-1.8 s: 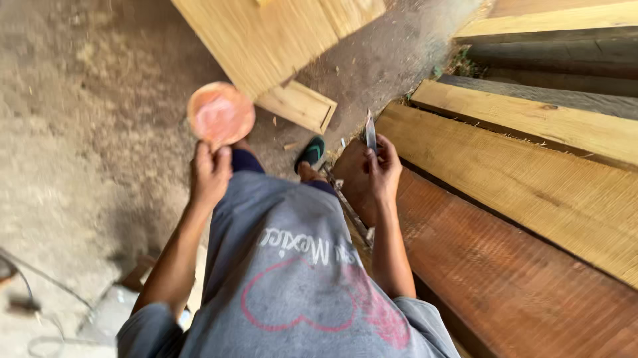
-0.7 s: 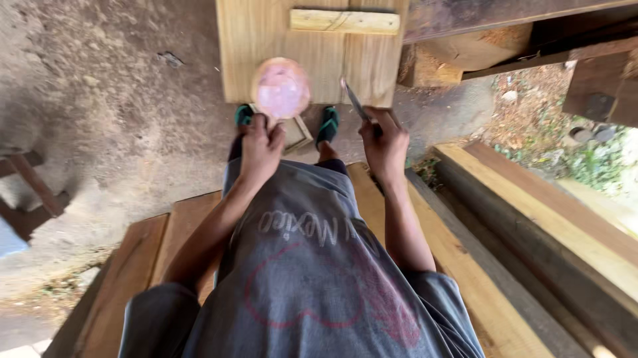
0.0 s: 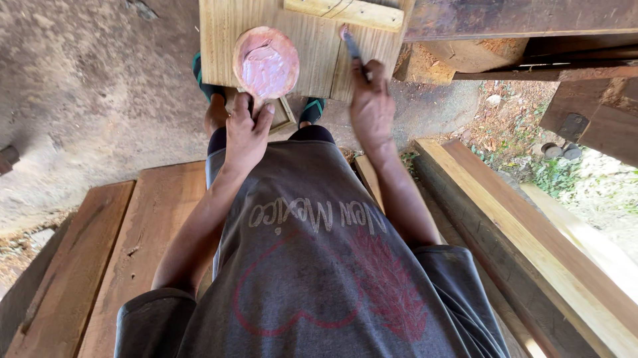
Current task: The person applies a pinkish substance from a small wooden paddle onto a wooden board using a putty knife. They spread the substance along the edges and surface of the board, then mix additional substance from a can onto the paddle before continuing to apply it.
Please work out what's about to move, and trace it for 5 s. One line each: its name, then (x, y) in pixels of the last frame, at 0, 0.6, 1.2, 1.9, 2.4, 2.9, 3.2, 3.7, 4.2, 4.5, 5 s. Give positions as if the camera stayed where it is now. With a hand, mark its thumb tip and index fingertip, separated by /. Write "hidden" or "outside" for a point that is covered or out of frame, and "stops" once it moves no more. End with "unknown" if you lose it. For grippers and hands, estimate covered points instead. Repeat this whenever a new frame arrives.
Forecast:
putty knife: (354, 51) (363, 42) (357, 65) (350, 75) (351, 65) (348, 85) (349, 84) (344, 87) (348, 99) (344, 96) (352, 103)
right hand: (360, 74)/(355, 62) (384, 62)/(371, 47) (370, 81)/(364, 76) (367, 96)/(358, 88) (373, 83)/(362, 75) (361, 104)/(353, 96) (364, 98)/(357, 93) (366, 107)/(355, 94) (361, 114)/(355, 108) (363, 115)/(352, 102) (367, 114)/(360, 111)

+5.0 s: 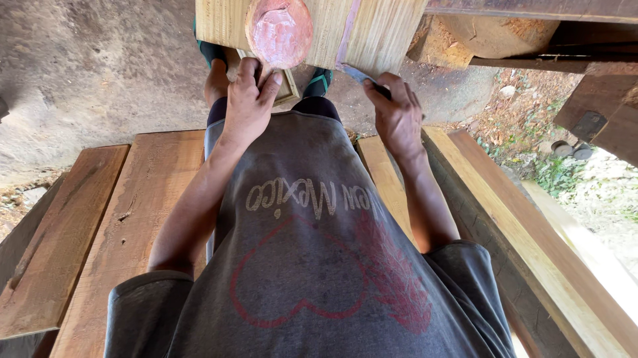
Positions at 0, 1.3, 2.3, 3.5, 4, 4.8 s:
round wooden paddle with pink putty: (279, 32) (260, 26) (268, 28) (261, 37) (263, 37) (269, 45)
putty knife: (361, 77) (376, 1) (378, 70) (379, 17) (360, 79) (324, 73)
left hand: (278, 72)/(263, 66) (263, 73)/(247, 71) (269, 69)/(254, 68) (263, 80)/(249, 76) (264, 78)/(248, 73) (273, 90)/(255, 90)
right hand: (376, 90)/(369, 86) (401, 25)/(388, 14) (394, 70)/(376, 64) (404, 23)/(391, 11) (381, 72)/(370, 68) (350, 81)/(338, 68)

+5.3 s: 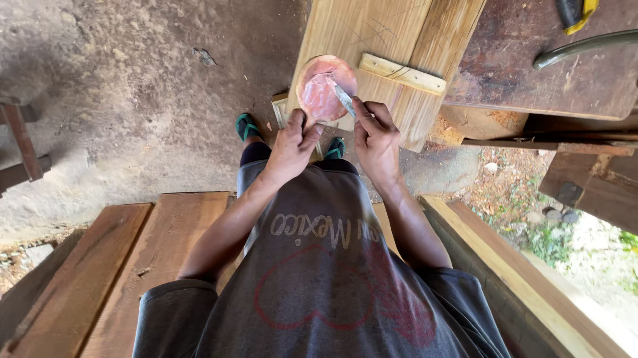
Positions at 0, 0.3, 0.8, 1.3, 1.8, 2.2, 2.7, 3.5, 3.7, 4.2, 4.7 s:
round wooden paddle with pink putty: (326, 88) (318, 75) (348, 79) (353, 73) (325, 72) (326, 70) (321, 77) (323, 74) (326, 70) (333, 70) (332, 74)
putty knife: (344, 98) (357, 105) outside outside outside outside outside outside outside outside outside
left hand: (320, 127)/(308, 122) (308, 113)/(298, 107) (348, 113)/(336, 118) (354, 106)/(340, 110) (328, 104)/(319, 105) (327, 104)/(317, 107) (327, 110)/(318, 114) (330, 107)/(320, 111) (330, 103)/(319, 108) stops
right hand: (361, 120)/(355, 98) (373, 120)/(366, 102) (464, 3)/outside (443, 1)/outside outside (445, 3)/outside (461, 9)/outside outside (455, 4)/outside outside outside

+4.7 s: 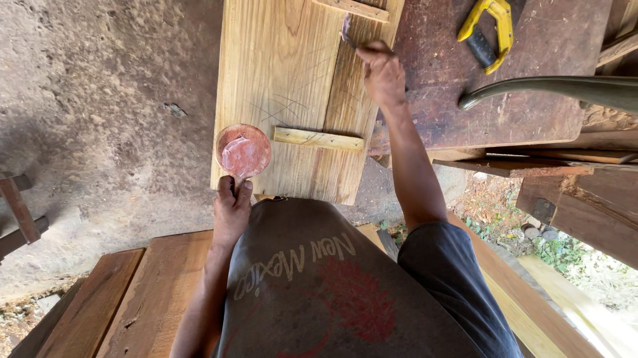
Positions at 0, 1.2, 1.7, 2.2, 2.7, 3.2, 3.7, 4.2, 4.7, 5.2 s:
round wooden paddle with pink putty: (243, 152) (237, 153) (257, 154) (255, 153) (258, 151) (255, 153) (252, 154) (254, 154) (261, 156) (245, 146)
putty knife: (350, 42) (356, 48) (353, 46) (351, 53) (361, 33) (350, 50) (360, 21) (366, 36) (352, 79) (278, 155)
left hand: (248, 180)/(239, 183) (242, 183)/(232, 183) (258, 185)/(247, 185) (256, 184)/(247, 188) (258, 182)/(247, 184) (256, 181)/(247, 185) (255, 183)/(246, 188) (257, 185)/(247, 189) (265, 186)/(253, 195) (249, 186)/(239, 179)
right hand: (372, 57)/(359, 52) (370, 67)/(364, 60) (366, 62)/(355, 51) (365, 70)/(357, 63) (376, 50)/(369, 41) (364, 69)/(355, 61) (380, 32)/(367, 23) (383, 40)/(374, 34) (368, 79)/(359, 74) (294, 167)/(288, 155)

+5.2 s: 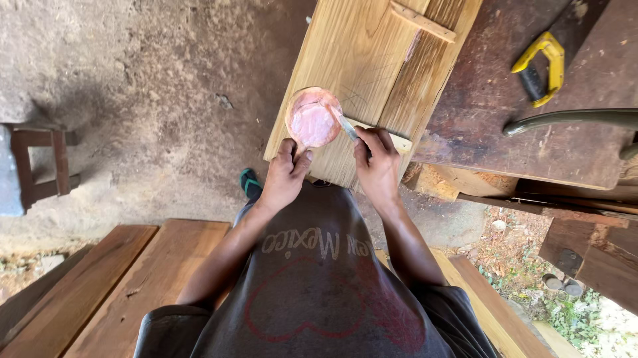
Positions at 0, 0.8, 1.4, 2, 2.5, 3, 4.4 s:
round wooden paddle with pink putty: (314, 117) (309, 117) (310, 134) (312, 136) (307, 135) (311, 138) (314, 137)
putty knife: (347, 126) (390, 107) (405, 72) (404, 83) (408, 74) (405, 80) (404, 94)
left hand: (309, 155)/(300, 148) (306, 150)/(299, 144) (309, 162)/(298, 161) (310, 163)/(298, 162) (307, 162)/(296, 163) (309, 166)/(298, 167) (312, 165)/(302, 164)
right hand: (358, 141)/(357, 127) (398, 127)/(399, 116) (412, 94)/(406, 80) (413, 100)/(407, 91) (422, 91)/(418, 84) (414, 98)/(408, 91) (416, 109)/(411, 103)

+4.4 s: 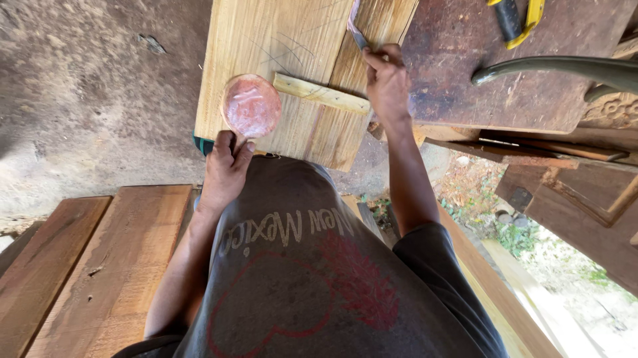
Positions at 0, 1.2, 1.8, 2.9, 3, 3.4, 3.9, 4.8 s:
round wooden paddle with pink putty: (250, 107) (249, 113) (249, 111) (251, 105) (250, 101) (220, 121) (225, 119) (232, 114)
putty knife: (360, 40) (375, 11) (351, 52) (353, 60) (329, 81) (258, 133) (243, 123) (232, 144)
left hand: (251, 144)/(239, 143) (252, 148)/(242, 149) (248, 145)/(237, 147) (251, 142)/(237, 143) (249, 143)/(236, 144) (217, 154)/(219, 163) (225, 153)/(223, 157) (237, 153)/(229, 155)
right hand: (374, 60)/(368, 52) (388, 36)/(381, 30) (361, 73)/(356, 65) (366, 62)/(361, 53) (348, 93)/(343, 85) (276, 141)/(269, 130) (260, 135)/(254, 125) (250, 148)/(240, 139)

